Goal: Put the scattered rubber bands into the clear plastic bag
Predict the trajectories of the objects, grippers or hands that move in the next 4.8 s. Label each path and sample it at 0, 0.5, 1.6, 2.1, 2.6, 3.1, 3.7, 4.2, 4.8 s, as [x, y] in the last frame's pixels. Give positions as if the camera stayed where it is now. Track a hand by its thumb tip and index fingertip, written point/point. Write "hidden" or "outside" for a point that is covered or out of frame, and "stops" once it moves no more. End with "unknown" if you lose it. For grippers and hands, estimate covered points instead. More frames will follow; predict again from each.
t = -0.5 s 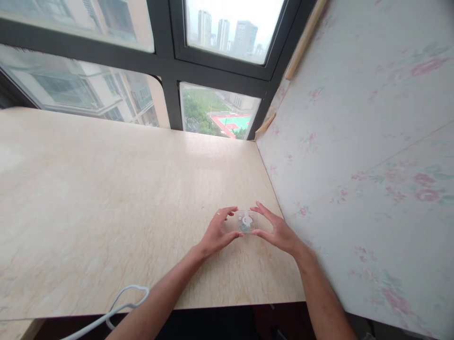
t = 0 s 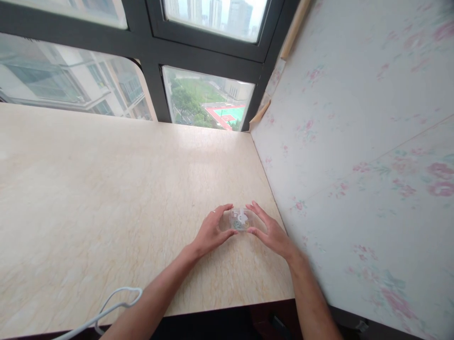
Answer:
left hand: [238, 231]/[234, 206] [237, 230]/[234, 208] [236, 230]/[235, 210] [237, 232]/[235, 210] [237, 231]/[235, 210] [236, 228]/[234, 212] [219, 217]/[226, 213] [217, 216]/[221, 213] [214, 213]/[219, 212]
right hand: [249, 227]/[252, 200] [249, 228]/[252, 202] [245, 235]/[235, 218] [246, 239]/[233, 221] [245, 237]/[233, 222] [248, 239]/[238, 221] [227, 238]/[216, 223] [232, 224]/[224, 211] [222, 218]/[217, 215]

